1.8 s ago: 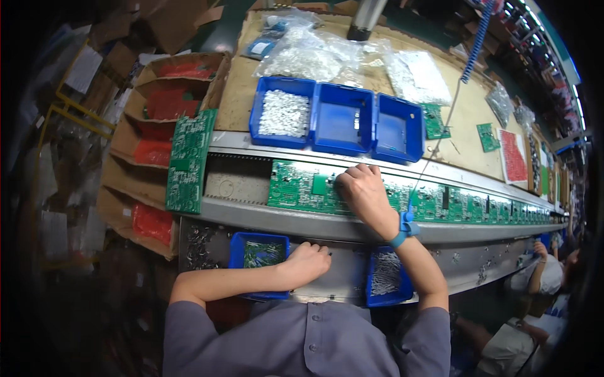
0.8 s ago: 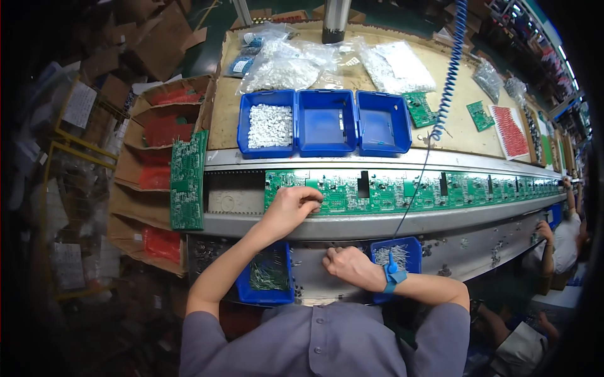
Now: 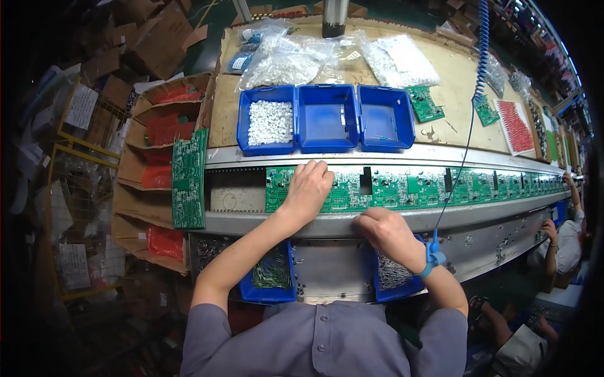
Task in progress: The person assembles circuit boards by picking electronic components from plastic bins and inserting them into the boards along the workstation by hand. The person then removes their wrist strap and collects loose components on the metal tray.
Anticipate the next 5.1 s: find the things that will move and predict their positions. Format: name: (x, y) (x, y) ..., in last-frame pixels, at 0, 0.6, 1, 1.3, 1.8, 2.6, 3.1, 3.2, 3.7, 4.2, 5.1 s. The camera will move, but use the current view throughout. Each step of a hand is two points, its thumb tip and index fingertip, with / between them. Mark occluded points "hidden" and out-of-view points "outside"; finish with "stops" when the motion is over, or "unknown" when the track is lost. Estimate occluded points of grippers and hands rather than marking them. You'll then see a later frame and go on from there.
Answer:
blue anti-static wrist strap: (433, 257) (414, 221) (412, 218) (409, 216) (411, 215) (409, 218) (426, 266) (418, 277) (409, 272) (415, 263) (377, 205)
left hand: (325, 183)/(328, 180) (327, 182)/(330, 181) (328, 183)/(330, 182) (331, 204)/(331, 202) (328, 257)/(333, 243) (324, 264)/(329, 258) (268, 210)/(271, 204) (265, 202)/(267, 194) (271, 187)/(274, 181) (273, 187)/(273, 187) (278, 185)/(281, 181)
right hand: (366, 230)/(359, 224) (350, 183)/(346, 178) (347, 181)/(343, 177) (345, 181)/(342, 179) (343, 180)/(344, 182) (342, 186)/(342, 184) (356, 252)/(356, 249) (357, 259)/(358, 255) (351, 255)/(352, 252) (344, 247)/(343, 243) (301, 180)/(297, 176)

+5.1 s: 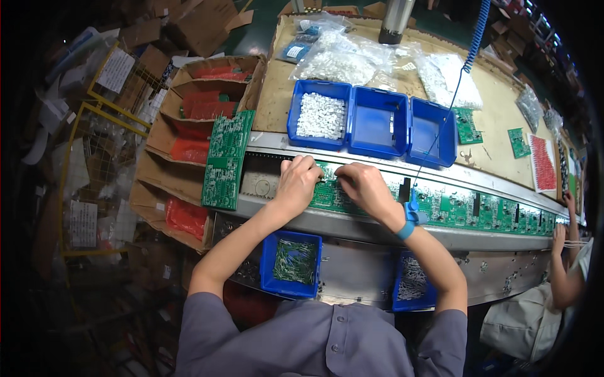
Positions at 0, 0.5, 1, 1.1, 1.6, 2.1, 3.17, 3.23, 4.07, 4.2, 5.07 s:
blue anti-static wrist strap: (411, 217) (400, 211) (401, 208) (402, 206) (397, 216) (395, 234) (426, 293) (423, 290) (356, 287) (177, 205) (357, 166)
left hand: (316, 180)/(320, 176) (311, 211)/(312, 204) (294, 271)/(298, 267) (293, 271)/(298, 267) (294, 268)/(301, 263) (294, 264)/(299, 260) (393, 292)/(396, 283) (393, 295)/(398, 291) (293, 259)/(288, 259) (193, 229)/(194, 227) (324, 201)/(339, 194)
right hand: (342, 180)/(339, 174) (333, 179)/(330, 174) (334, 179)/(331, 175) (335, 178)/(331, 174) (334, 181)/(332, 179) (328, 199)/(325, 183) (407, 211)/(408, 198) (404, 212)/(406, 199) (322, 298)/(314, 262) (335, 321)/(329, 301) (474, 301)/(477, 296)

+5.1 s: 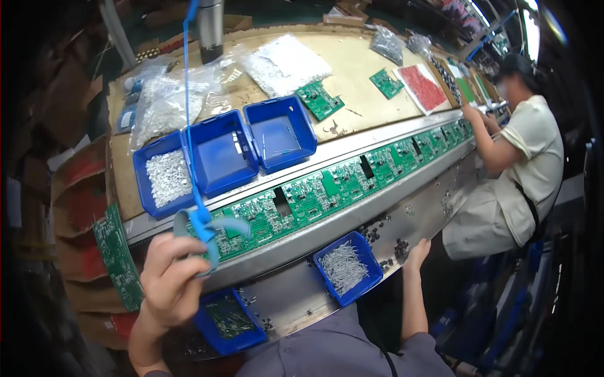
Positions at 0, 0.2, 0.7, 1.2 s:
blue anti-static wrist strap: (203, 229) (264, 173) (358, 91) (428, 112)
left hand: (201, 272)/(204, 263) (255, 219)/(263, 208) (374, 120)/(394, 105) (433, 212)/(442, 146)

